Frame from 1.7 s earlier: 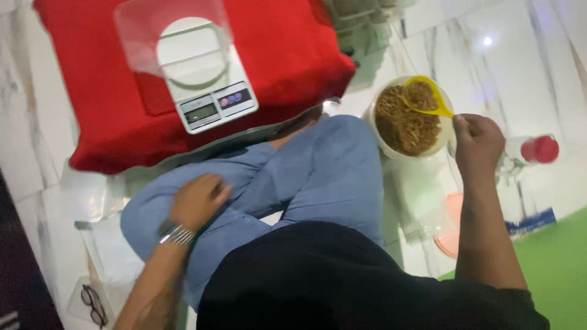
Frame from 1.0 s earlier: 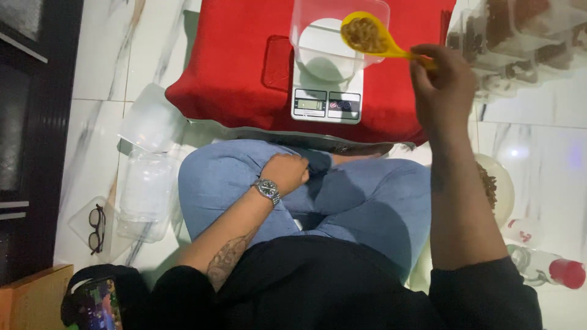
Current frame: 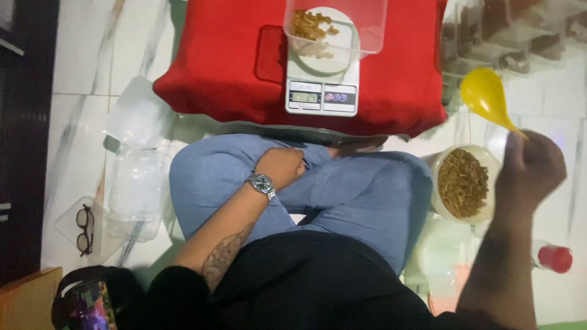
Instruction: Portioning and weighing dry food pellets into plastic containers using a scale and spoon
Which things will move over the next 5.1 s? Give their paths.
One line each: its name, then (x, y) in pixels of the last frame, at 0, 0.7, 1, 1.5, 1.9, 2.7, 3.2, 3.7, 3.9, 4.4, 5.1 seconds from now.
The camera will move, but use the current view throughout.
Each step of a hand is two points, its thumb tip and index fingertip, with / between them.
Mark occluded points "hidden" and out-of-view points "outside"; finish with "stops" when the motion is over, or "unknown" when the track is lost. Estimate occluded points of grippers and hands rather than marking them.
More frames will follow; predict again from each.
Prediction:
yellow plastic spoon: (493, 105) (463, 195) (458, 190) (476, 196) (474, 195) (438, 85) (347, 35) (414, 43) (459, 112) (460, 185) (459, 180)
left hand: (300, 164)/(295, 164) (306, 165)/(296, 166) (307, 165)/(295, 166) (305, 164)/(293, 167) (305, 166)/(294, 168) (303, 164)/(295, 165) (302, 168)/(296, 163) (304, 163)/(297, 161) (305, 163)/(297, 160) (303, 165)/(295, 164) (295, 63)/(292, 17)
right hand: (514, 136)/(514, 134) (478, 204)/(487, 207) (472, 200)/(477, 207) (486, 216)/(491, 218) (488, 218)/(490, 220) (466, 119)/(471, 110) (390, 66)/(385, 51) (436, 84)/(441, 73) (479, 144)/(480, 137) (489, 205)/(488, 196) (379, 149)/(378, 145)

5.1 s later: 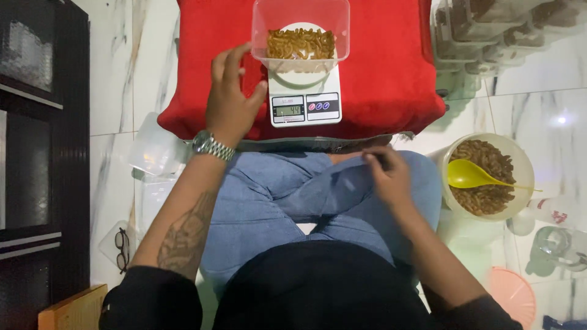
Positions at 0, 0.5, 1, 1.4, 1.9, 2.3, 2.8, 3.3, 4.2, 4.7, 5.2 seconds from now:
clear rectangular plastic container: (301, 34) (286, 65) (294, 173) (305, 174) (308, 175) (307, 175) (303, 177) (305, 181) (309, 182) stops
clear plastic lid: (156, 208) (156, 208) (156, 208) (156, 208) (156, 208) (153, 204) (171, 192) (302, 177) (309, 179) stops
left hand: (263, 87)/(249, 47) (257, 109)/(252, 105) (262, 202)/(263, 196) (249, 201)/(235, 180) (174, 215)/(137, 204) (174, 219)/(137, 206) (204, 214)/(176, 184) (292, 213)/(300, 176) (300, 213)/(310, 175) (309, 211)/(311, 156) (311, 215)/(308, 158)
right hand: (368, 154)/(368, 150) (350, 150)/(347, 147) (324, 160)/(321, 144) (326, 159)/(313, 148) (324, 164)/(312, 154) (323, 164)/(311, 156) (323, 152)/(311, 144) (330, 145)/(317, 146) (323, 171)/(316, 154) stops

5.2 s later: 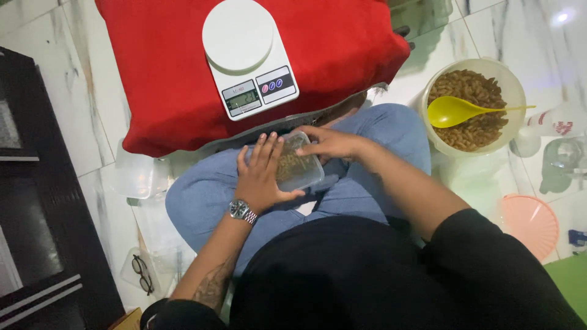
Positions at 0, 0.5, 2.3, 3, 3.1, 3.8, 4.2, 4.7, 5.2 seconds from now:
clear rectangular plastic container: (293, 164) (348, 115) (450, 40) stops
clear plastic lid: (292, 161) (352, 108) (453, 37) stops
clear rectangular plastic container: (140, 172) (140, 172) (140, 172) (140, 172) (140, 172) (135, 168) (135, 168) (136, 170) (67, 121)
left hand: (301, 195)/(281, 140) (223, 215)/(187, 188) (215, 201)/(197, 189) (213, 201)/(200, 189) (212, 203)/(200, 190) (152, 183)/(151, 175) (148, 188)/(151, 182) (138, 187)/(140, 188) (89, 159)/(81, 157)
right hand: (295, 150)/(290, 134) (398, 97)/(381, 89) (492, 37)/(499, 36) (385, 120)/(387, 104) (349, 142)/(356, 126) (356, 130)/(361, 119) (349, 133)/(357, 119) (294, 99)/(278, 79) (295, 96)/(280, 79)

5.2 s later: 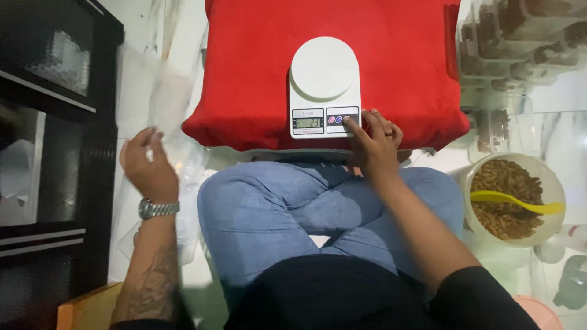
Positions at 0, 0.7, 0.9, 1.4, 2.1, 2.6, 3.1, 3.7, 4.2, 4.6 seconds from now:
yellow plastic spoon: (512, 200) (512, 200) (512, 200) (512, 200) (512, 200) (512, 200) (511, 202) (581, 210) (525, 202) (531, 204)
clear rectangular plastic container: (154, 96) (323, 50) (326, 55) stops
left hand: (157, 135)/(152, 131) (305, 83)/(313, 76) (311, 86)/(314, 64) (295, 143)/(280, 118) (298, 142)/(287, 115) (296, 147)/(288, 115) (296, 151)/(287, 116) (301, 144)/(288, 117) (292, 151)/(286, 119) (293, 151)/(288, 118)
right hand: (352, 139)/(346, 121) (354, 140)/(346, 121) (354, 140)/(346, 120) (352, 138)/(347, 120) (349, 142)/(347, 121) (426, 165)/(434, 145) (520, 218)/(526, 198) outside (541, 210)/(546, 212) (551, 227)/(558, 222)

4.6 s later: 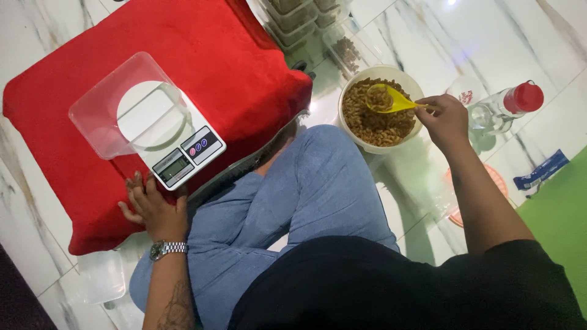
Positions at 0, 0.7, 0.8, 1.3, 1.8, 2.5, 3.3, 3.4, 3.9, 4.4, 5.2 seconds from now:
yellow plastic spoon: (394, 101) (395, 102) (393, 103) (319, 79) (145, 101) (164, 73) (377, 121) (375, 118) (391, 117) (394, 112) (382, 106)
right hand: (416, 109)/(418, 102) (414, 113)/(419, 107) (414, 111)/(419, 106) (364, 84)/(361, 78) (195, 93)/(181, 83) (222, 69)/(213, 74) (400, 129)/(405, 130) (391, 131)/(396, 133) (411, 125)/(418, 124) (416, 123)/(420, 127) (408, 118)/(410, 118)

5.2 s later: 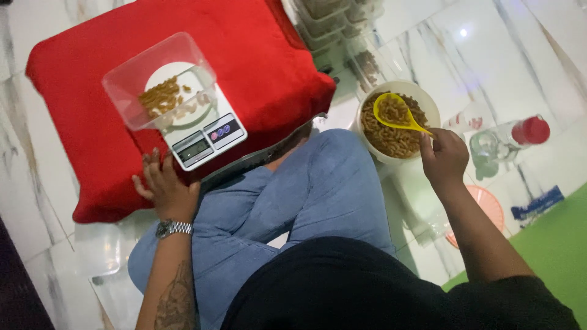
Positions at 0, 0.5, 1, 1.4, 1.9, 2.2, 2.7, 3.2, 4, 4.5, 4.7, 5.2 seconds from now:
yellow plastic spoon: (401, 116) (273, 76) (189, 86) (185, 68) (348, 82) (408, 123) (393, 124) (381, 129) stops
clear rectangular plastic container: (160, 82) (160, 82) (160, 82) (160, 82) (160, 82) (160, 82) (160, 82) (163, 101) (243, 198) (257, 184) (259, 182) (252, 188)
left hand: (197, 184)/(169, 156) (197, 182)/(170, 152) (196, 178)/(173, 151) (193, 175)/(172, 152) (199, 180)/(173, 150) (162, 175)/(157, 165) (157, 136)/(124, 115) (154, 158)/(146, 148) (218, 249)/(209, 232) (132, 299)/(103, 304) (141, 300)/(104, 306) (143, 302)/(105, 307)
right hand: (424, 131)/(426, 132) (304, 90)/(304, 82) (222, 89)/(221, 81) (218, 82)/(219, 84) (374, 94)/(376, 88) (445, 135)/(437, 126) (419, 134)/(419, 114) (330, 128)/(329, 114) (248, 175)/(252, 167) (264, 176)/(253, 161) (264, 174)/(255, 161) (254, 183)/(246, 168)

